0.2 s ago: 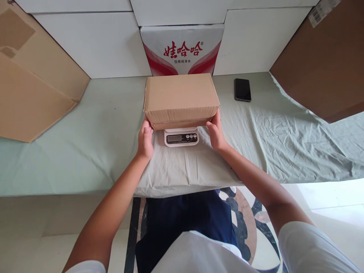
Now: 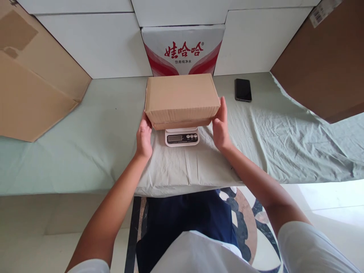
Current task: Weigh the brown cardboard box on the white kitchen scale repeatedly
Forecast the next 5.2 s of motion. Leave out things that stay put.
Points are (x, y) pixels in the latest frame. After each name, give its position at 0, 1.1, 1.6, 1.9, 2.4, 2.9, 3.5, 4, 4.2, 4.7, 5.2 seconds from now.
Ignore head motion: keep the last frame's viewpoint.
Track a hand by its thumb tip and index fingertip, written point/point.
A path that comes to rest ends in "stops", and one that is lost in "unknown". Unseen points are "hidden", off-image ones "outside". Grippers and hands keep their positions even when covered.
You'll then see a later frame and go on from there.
small brown cardboard box: (182, 101) (182, 101) (182, 101) (182, 101) (182, 101) (182, 101) (182, 101) (182, 101) (182, 101) (182, 101) (181, 77)
left hand: (141, 127)/(150, 109) (132, 124)/(141, 106) (134, 124)/(143, 106) (135, 124)/(145, 106) (137, 123)/(148, 107) (139, 123)/(151, 109) (141, 123)/(153, 109) (143, 123)/(152, 110) (143, 126)/(152, 109) (144, 129)/(153, 109) (133, 101)/(149, 81)
right hand: (216, 120)/(221, 96) (223, 116)/(227, 95) (223, 117)/(226, 96) (223, 117)/(225, 95) (221, 119)/(222, 97) (220, 119)/(221, 98) (219, 119)/(220, 98) (219, 119)/(219, 99) (217, 120)/(217, 99) (210, 124)/(215, 100) (209, 107)/(220, 76)

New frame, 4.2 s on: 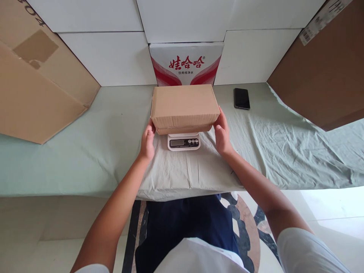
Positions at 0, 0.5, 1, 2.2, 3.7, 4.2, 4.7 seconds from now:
small brown cardboard box: (185, 108) (185, 108) (184, 88) (181, 91) (182, 91) (182, 92) (180, 80)
left hand: (148, 130)/(156, 116) (149, 133)/(157, 115) (142, 108)/(156, 90) unknown
right hand: (217, 126)/(217, 107) (211, 130)/(215, 108) (210, 115)/(220, 87) (202, 99)/(205, 88) (203, 99)/(200, 87) (203, 99)/(200, 88) (203, 94)/(205, 76)

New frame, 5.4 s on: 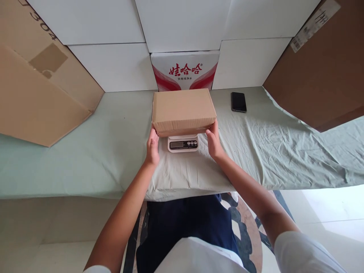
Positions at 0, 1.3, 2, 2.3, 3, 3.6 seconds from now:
left hand: (153, 138)/(160, 120) (149, 137)/(154, 119) (144, 134)/(151, 117) (146, 135)/(153, 117) (148, 135)/(156, 118) (152, 136)/(160, 120)
right hand: (207, 130)/(209, 112) (208, 130)/(211, 113) (215, 126)/(219, 112) (213, 126)/(216, 112) (213, 126)/(211, 114) (210, 127)/(208, 114)

